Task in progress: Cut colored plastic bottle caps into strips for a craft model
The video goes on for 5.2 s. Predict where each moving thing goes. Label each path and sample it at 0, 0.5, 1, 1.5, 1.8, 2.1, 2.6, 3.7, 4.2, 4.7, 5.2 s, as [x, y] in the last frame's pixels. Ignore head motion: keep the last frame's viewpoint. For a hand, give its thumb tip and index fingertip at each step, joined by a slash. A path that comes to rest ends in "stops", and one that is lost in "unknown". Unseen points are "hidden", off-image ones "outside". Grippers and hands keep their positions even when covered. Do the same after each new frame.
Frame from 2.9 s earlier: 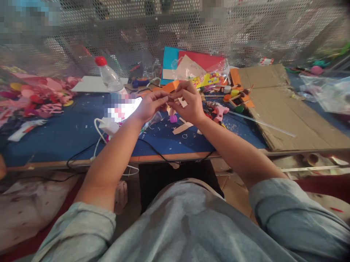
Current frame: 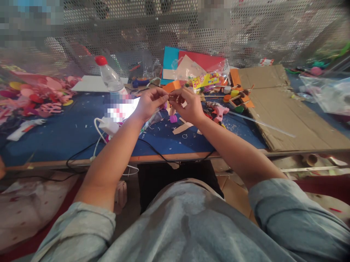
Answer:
left hand: [170, 97]/[166, 97] [170, 98]/[165, 99] [170, 98]/[167, 96] [170, 97]/[173, 104] [170, 96]/[173, 104] [170, 95]/[173, 102] [171, 95]/[171, 101] [170, 95]/[171, 102] [171, 96]/[170, 103] [170, 94]/[171, 100] [170, 95]/[171, 100]

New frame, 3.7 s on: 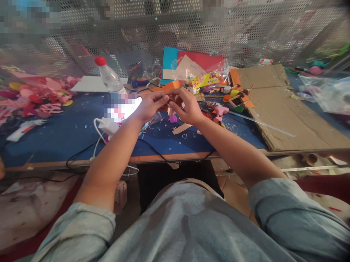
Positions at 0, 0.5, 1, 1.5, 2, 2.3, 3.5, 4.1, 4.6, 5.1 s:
left hand: [170, 95]/[170, 102] [171, 96]/[170, 103] [169, 94]/[171, 100] [169, 95]/[171, 100] [167, 92]/[171, 99] [169, 94]/[172, 100] [171, 96]/[167, 92] [174, 115]/[174, 108] [173, 110]/[172, 110] [175, 100]/[169, 104]
right hand: [169, 103]/[167, 96] [169, 102]/[167, 96] [166, 105]/[166, 96] [168, 104]/[166, 97] [169, 103]/[167, 96] [168, 104]/[167, 96] [171, 99]/[170, 98] [174, 96]/[173, 95] [173, 96]/[172, 95] [171, 97]/[172, 97]

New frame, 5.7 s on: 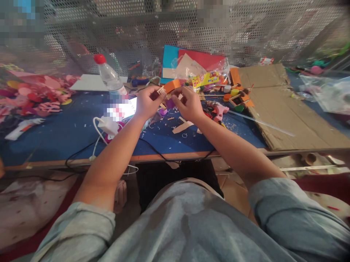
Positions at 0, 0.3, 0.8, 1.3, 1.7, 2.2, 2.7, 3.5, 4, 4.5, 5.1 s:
wooden stick model with purple caps: [166, 103] [166, 103] [171, 105] [171, 110] [170, 113] [171, 113] [169, 108] stops
left hand: [169, 92]/[165, 94] [169, 95]/[166, 95] [171, 103]/[168, 104] [178, 109]/[169, 108] [159, 101]/[160, 93] [163, 114]/[166, 101] [160, 111]/[159, 102] [166, 107]/[172, 92] [170, 102]/[175, 100] stops
right hand: [172, 96]/[172, 96] [169, 97]/[170, 98] [174, 99]/[173, 99] [176, 97]/[175, 96] [176, 96]/[175, 95] [179, 94]/[176, 91] [181, 100]/[180, 99] [177, 106]/[173, 106] stops

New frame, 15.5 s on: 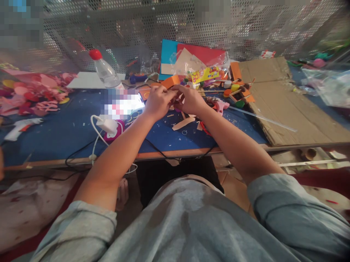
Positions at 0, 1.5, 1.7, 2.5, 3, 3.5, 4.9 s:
wooden stick model with purple caps: [172, 106] [172, 105] [171, 106] [170, 100] [169, 96] [168, 94] [170, 99]
left hand: [169, 102]/[175, 98] [168, 103]/[178, 92] [162, 100]/[172, 82] [158, 105]/[156, 81] [158, 99]/[156, 80] [156, 98]/[155, 79] [170, 105]/[162, 77]
right hand: [177, 106]/[170, 91] [177, 108]/[172, 97] [177, 111]/[172, 97] [176, 104]/[175, 88] [175, 98]/[178, 85] [175, 98]/[178, 84] [170, 105]/[174, 86]

